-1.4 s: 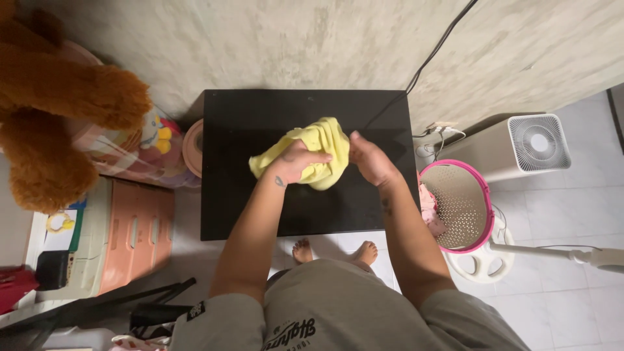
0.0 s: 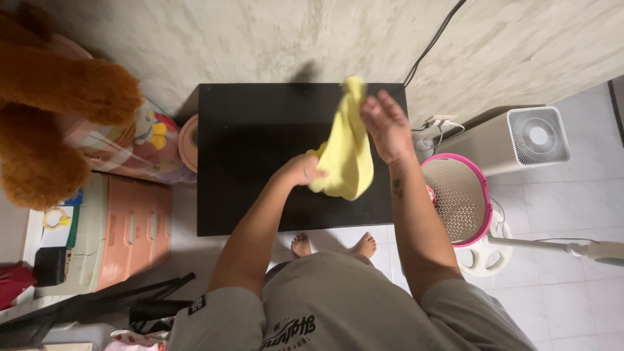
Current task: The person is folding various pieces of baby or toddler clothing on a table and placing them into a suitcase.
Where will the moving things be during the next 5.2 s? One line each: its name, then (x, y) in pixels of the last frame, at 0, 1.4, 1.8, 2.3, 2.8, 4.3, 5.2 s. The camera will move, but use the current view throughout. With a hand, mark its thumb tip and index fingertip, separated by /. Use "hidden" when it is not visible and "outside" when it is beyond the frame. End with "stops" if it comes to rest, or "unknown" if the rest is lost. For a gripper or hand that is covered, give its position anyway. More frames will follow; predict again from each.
yellow camisole top: (345, 154) (332, 140) (334, 141) (342, 154) (345, 108) (353, 153) (344, 144)
left hand: (325, 177)/(321, 166) (333, 140)/(339, 126) (307, 148)/(299, 118) (299, 129)/(305, 118) (292, 120)/(300, 115) (297, 139)/(291, 134) (342, 131)/(340, 129)
right hand: (376, 110)/(376, 99) (339, 138)/(323, 136) (384, 129)/(384, 126) (384, 146)/(382, 135) (390, 135)/(389, 128) (424, 124)/(415, 125) (349, 157)/(350, 149)

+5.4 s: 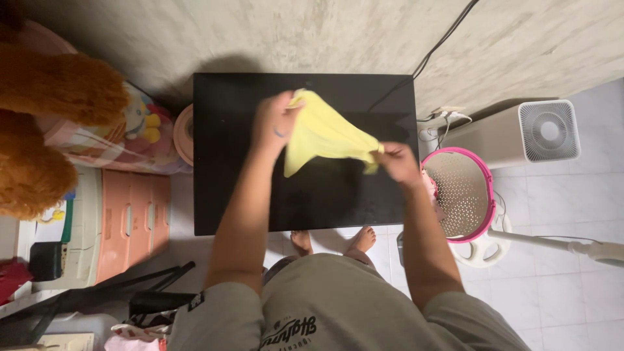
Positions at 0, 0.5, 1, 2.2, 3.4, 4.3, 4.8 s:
yellow camisole top: (324, 135) (345, 94) (324, 136) (325, 154) (321, 159) (320, 162) (314, 159)
left hand: (303, 108)/(296, 106) (292, 94)/(290, 83) (288, 185)/(288, 180) (288, 126)/(278, 118) (276, 165)/(278, 161) (335, 178)/(340, 157) (299, 164)/(295, 154)
right hand: (372, 154)/(369, 150) (405, 99)/(405, 92) (362, 180)/(359, 174) (352, 127)/(361, 127) (347, 172)/(348, 166) (371, 153)/(373, 148) (318, 163)/(317, 157)

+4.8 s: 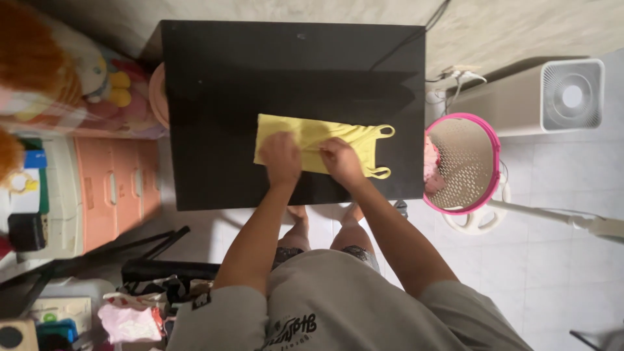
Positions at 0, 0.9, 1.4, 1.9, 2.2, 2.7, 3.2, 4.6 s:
yellow camisole top: (317, 145) (366, 151) (370, 153) (361, 149) (335, 169) (254, 295) outside outside
left hand: (299, 149)/(295, 137) (380, 172)/(376, 160) (345, 140)/(336, 142) (347, 156)/(343, 146) (320, 171)/(318, 166) (251, 292)/(236, 279) outside (280, 272)/(277, 264)
right hand: (321, 152)/(320, 145) (393, 149)/(381, 142) (385, 162)/(392, 140) (372, 155)/(352, 163) (344, 174)/(337, 158) (271, 280)/(258, 267) outside (313, 260)/(311, 244)

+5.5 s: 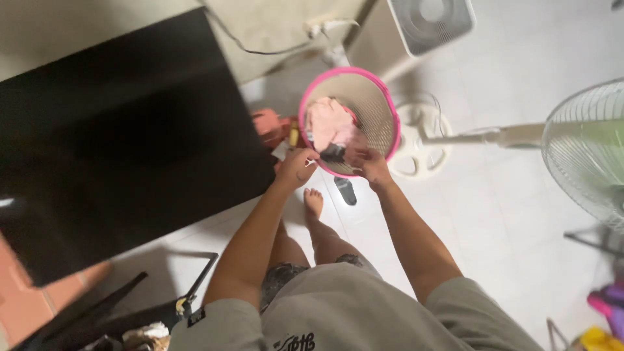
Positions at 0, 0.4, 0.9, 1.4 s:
left hand: (316, 164)/(316, 157) (329, 153)/(330, 148) (348, 157)/(347, 156) (367, 142)/(363, 139)
right hand: (352, 159)/(353, 151) (364, 154)/(365, 148) (372, 152)/(369, 148) (377, 149)/(374, 146)

